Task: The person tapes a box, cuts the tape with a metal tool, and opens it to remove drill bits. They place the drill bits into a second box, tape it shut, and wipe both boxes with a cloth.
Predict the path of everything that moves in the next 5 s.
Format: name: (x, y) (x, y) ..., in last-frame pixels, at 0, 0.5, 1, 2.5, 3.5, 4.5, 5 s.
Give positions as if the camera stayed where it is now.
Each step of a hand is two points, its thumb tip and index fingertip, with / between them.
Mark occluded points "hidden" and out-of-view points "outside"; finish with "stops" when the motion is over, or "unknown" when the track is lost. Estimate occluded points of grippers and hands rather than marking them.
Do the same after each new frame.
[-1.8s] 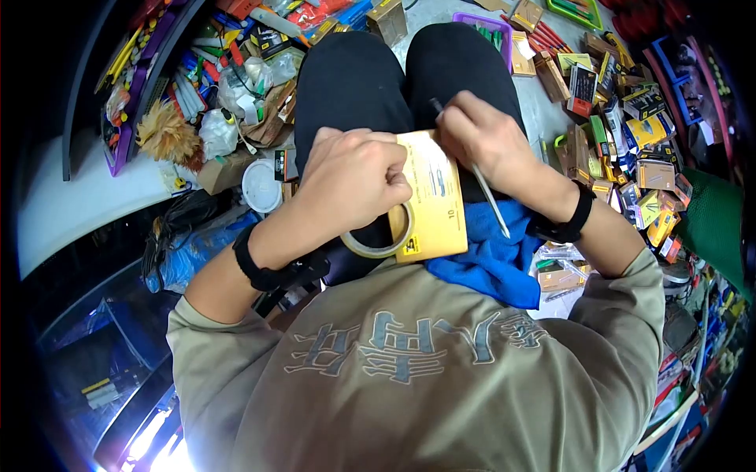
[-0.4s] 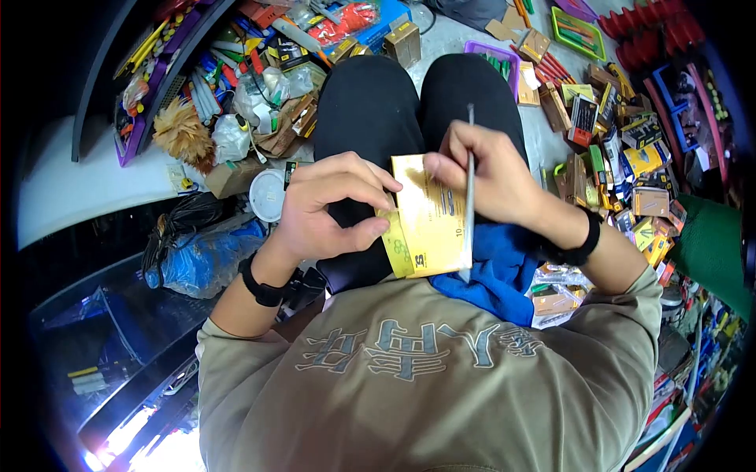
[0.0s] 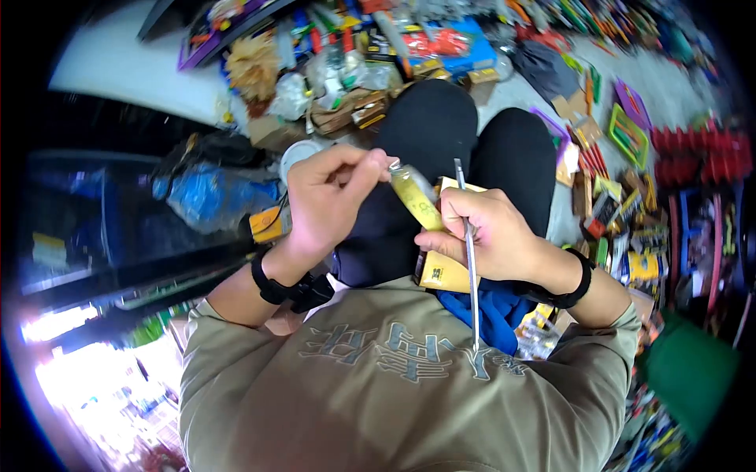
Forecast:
yellow drill bit box: (452, 240) (452, 240) (452, 240) (452, 240) (458, 239) (464, 204) (484, 174)
roll of clear tape: (418, 198) (337, 249) (279, 301) hidden (301, 162) (317, 158) (317, 158)
thin metal tool: (470, 251) (396, 287) (318, 300) (332, 158) (298, 163) (318, 160) (318, 160)
left hand: (375, 156)/(380, 161) (310, 230)/(313, 225) (301, 299)/(283, 277) (344, 175)/(346, 180) (304, 169)/(299, 177) (476, 161)/(466, 136) (483, 93)/(533, 139)
right hand: (419, 245)/(465, 227) (380, 282)/(393, 268) (325, 285)/(325, 267) (351, 149)/(354, 133) (450, 203)/(459, 178) (477, 229)/(486, 211) (519, 211)/(529, 168)

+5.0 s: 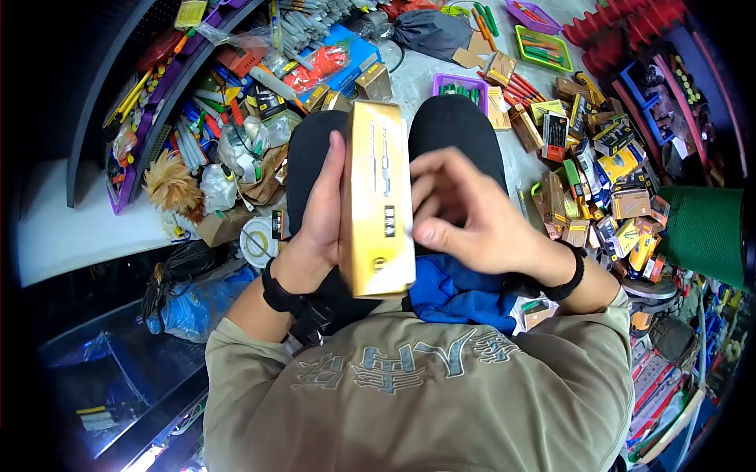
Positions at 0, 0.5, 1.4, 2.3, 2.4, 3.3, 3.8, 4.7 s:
yellow drill bit box: (378, 198) (420, 186) (432, 173) (442, 197) (442, 195) (421, 187) (434, 185) (428, 182)
bunch of drill bits in clear tubes: hidden hidden hidden hidden hidden (435, 217) (428, 224) (414, 224)
left hand: (325, 130)/(400, 142) (309, 141)/(397, 149) (415, 180)/(386, 140) (400, 252)/(414, 188) (397, 243)/(408, 183) (367, 106)/(375, 111) (401, 176)/(380, 124) (363, 184)/(331, 167)
right hand: (406, 236)/(410, 174) (451, 217)/(458, 128) (460, 139)/(460, 127) (468, 238)/(487, 142) (467, 232)/(487, 138) (463, 238)/(471, 170) (450, 243)/(432, 198) (432, 222)/(423, 209)

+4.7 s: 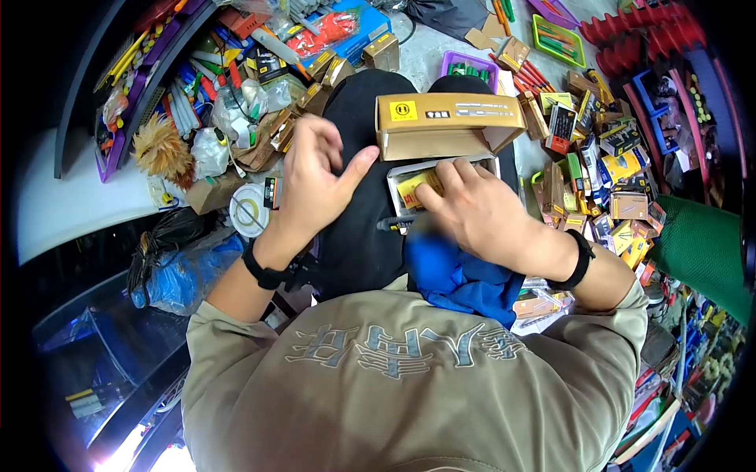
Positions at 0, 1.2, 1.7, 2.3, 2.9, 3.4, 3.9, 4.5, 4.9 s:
yellow drill bit box: (446, 156) (446, 156) (446, 156) (446, 156) (442, 164) (399, 183) (405, 196) stops
bunch of drill bits in clear tubes: (423, 203) (453, 261) (566, 205) (421, 316) (509, 172) (477, 209) (478, 227) (442, 227) (478, 194)
pair of drill bits in clear tubes: (396, 222) hidden (444, 251) (400, 284) (421, 241) (415, 218) (417, 248) (408, 245) (407, 244)
left hand: (374, 156)/(340, 134) (414, 233)/(410, 214) (398, 261)/(393, 246) (402, 293)/(424, 264) (399, 256)/(422, 226) (401, 237)/(417, 198) (406, 272)/(421, 241) (396, 272)/(394, 238) (369, 260)/(373, 240)
right hand: (443, 203)/(436, 188) (474, 265)/(470, 255) (557, 200)/(549, 182) (437, 310)/(424, 295) (476, 195)/(510, 160) (446, 205)/(462, 188) (469, 248)/(475, 214) (446, 247)/(443, 217) (458, 223)/(469, 190)

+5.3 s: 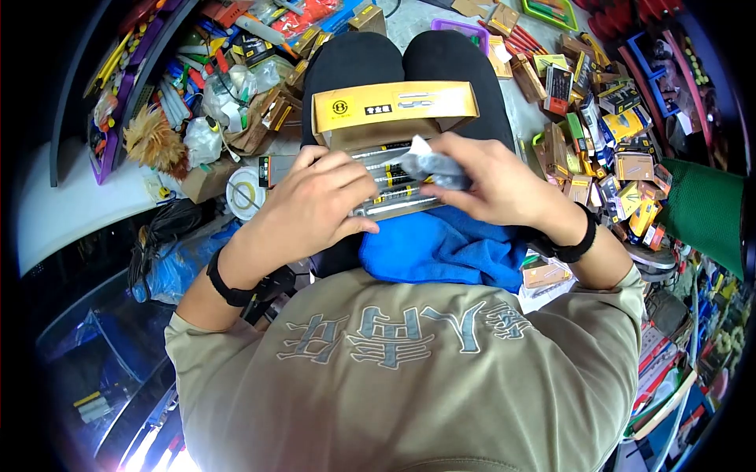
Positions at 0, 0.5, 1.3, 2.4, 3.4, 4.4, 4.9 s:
bunch of drill bits in clear tubes: (435, 166) (395, 170) (394, 166) (388, 201) (432, 187) (389, 185) (409, 171)
small yellow paper card: hidden (375, 145) (376, 142) (371, 145) (385, 188) (389, 185) (392, 183)
left hand: (372, 234)/(370, 191) (358, 185)/(358, 153) (363, 187)/(359, 162) (345, 173)/(360, 153) (369, 203)/(363, 188) (369, 220)/(363, 193) (384, 234)/(371, 200)
right hand: (431, 194)/(424, 154) (409, 183)/(388, 142) (414, 176)/(388, 140) (429, 207)/(378, 155) (447, 205)/(415, 150) (402, 198)/(369, 158) (418, 187)/(393, 147)

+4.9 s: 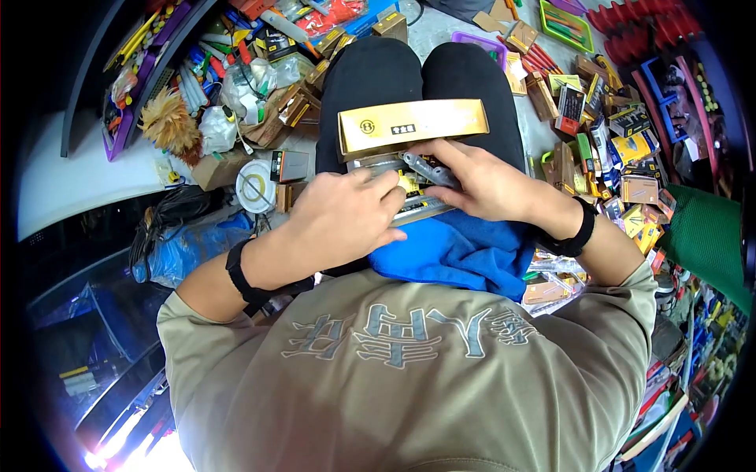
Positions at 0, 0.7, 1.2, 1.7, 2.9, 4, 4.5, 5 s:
bunch of drill bits in clear tubes: (428, 172) (416, 176) (429, 178) (403, 187) stops
single drill bit in clear tube: hidden (429, 181) (450, 206) (481, 176) (436, 202) (424, 209) (423, 209) (351, 183)
left hand: (395, 234)/(386, 199) (381, 210)/(377, 173) (394, 202)/(411, 166) (381, 188)/(388, 175) (364, 207)/(371, 159) (406, 187)/(406, 149) (408, 173)/(420, 162) (328, 160)/(350, 155)
right hand: (432, 191)/(412, 149) (450, 200)/(449, 170) (459, 216)/(464, 184) (480, 175)/(476, 173) (443, 165)/(439, 152) (424, 241)/(423, 209) (418, 245)/(406, 200) (464, 141)/(477, 112)

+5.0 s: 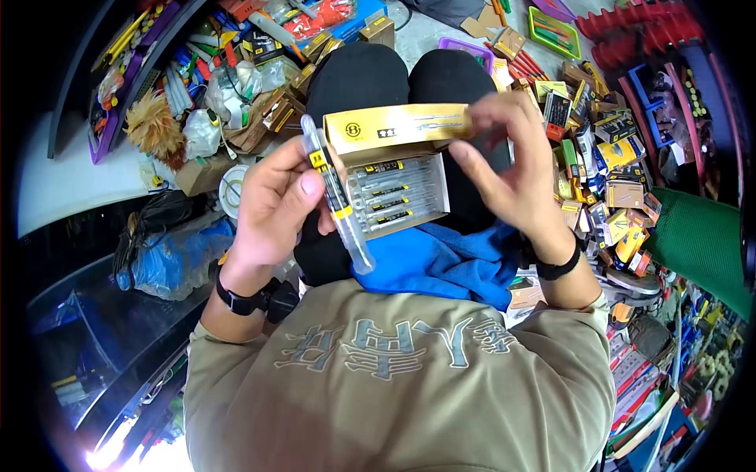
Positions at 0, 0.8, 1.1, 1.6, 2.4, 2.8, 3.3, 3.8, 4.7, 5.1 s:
yellow drill bit box: (397, 163) (390, 161) (388, 177) (398, 163) (498, 126) (500, 138) (496, 135) (494, 138) (566, 95) (547, 99)
single drill bit in clear tube: (337, 196) (346, 188) (298, 191) (316, 171) (397, 102) (415, 140) (409, 134) (433, 162) (454, 80) (441, 61)
left hand: (314, 173)/(336, 166) (325, 169)/(349, 136) (264, 181)/(302, 154) (365, 193)/(328, 177) (429, 105)/(407, 92) (451, 135)/(438, 130) (436, 167)/(425, 131) (429, 150)/(432, 141) (482, 120)/(460, 84) (471, 85)/(454, 60)
right hand: (453, 153)/(467, 122) (443, 140)/(446, 109) (454, 177)/(451, 135) (453, 150)/(477, 96) (531, 208)/(531, 119) (512, 194)/(523, 145) (505, 183)/(526, 149) (509, 180)/(518, 156) (538, 144)/(587, 89) (527, 139)/(548, 112)

